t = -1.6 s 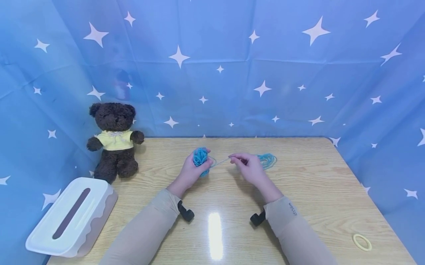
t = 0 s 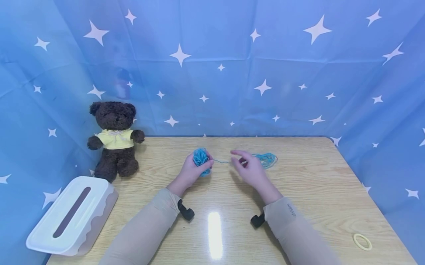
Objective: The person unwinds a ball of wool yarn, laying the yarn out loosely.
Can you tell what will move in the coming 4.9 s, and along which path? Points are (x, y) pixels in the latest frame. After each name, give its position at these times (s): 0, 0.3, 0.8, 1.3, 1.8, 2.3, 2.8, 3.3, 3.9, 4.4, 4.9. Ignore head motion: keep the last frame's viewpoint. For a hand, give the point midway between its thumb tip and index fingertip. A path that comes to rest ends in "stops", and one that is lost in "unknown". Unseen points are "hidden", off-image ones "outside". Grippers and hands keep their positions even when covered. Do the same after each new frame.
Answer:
right hand: (238, 155) (224, 163) (239, 157) (271, 146) (284, 152) (250, 150) (221, 173) (242, 158) (273, 146) (286, 152) (254, 149)

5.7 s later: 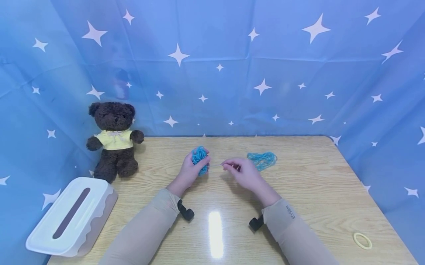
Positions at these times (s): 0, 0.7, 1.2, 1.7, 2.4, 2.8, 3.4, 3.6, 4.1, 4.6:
right hand: (228, 166) (272, 145) (284, 153) (271, 145) (221, 171) (235, 160) (263, 148) (273, 146) (283, 151) (226, 165)

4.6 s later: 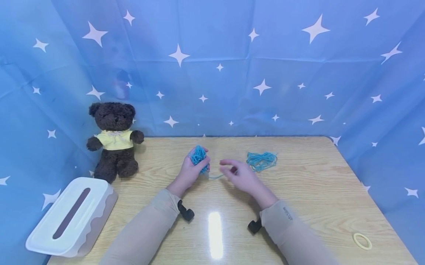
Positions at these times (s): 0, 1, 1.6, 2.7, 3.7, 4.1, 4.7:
right hand: (226, 165) (240, 159) (273, 147) (247, 152) (240, 154) (265, 146) (283, 151)

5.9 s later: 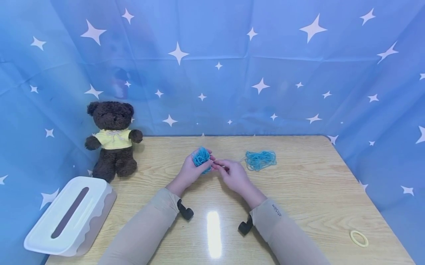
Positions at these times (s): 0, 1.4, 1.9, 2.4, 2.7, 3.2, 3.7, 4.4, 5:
left hand: (217, 157) (212, 157) (210, 153) (212, 155) (215, 157) (213, 156) (210, 152) (213, 153) (214, 154)
right hand: (221, 164) (272, 146) (284, 151) (245, 151) (220, 161) (237, 156) (273, 144) (276, 148) (221, 164)

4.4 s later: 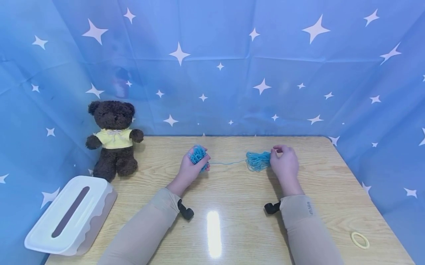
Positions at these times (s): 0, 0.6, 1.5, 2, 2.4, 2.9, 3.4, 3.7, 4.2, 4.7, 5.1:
right hand: (278, 149) (222, 165) (263, 148) (286, 149) (278, 147) (222, 165) (235, 158) (254, 149) (284, 147) (278, 149) (226, 161)

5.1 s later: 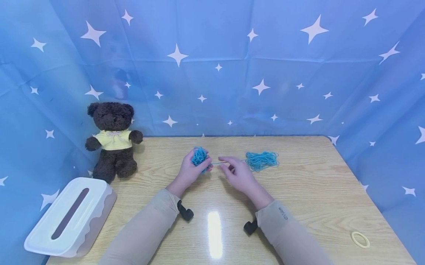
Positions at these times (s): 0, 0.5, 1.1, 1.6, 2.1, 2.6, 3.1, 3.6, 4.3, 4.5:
right hand: (226, 162) (234, 158) (275, 145) (283, 152) (234, 157) (226, 164) (250, 158) (276, 159) (286, 169) (274, 155)

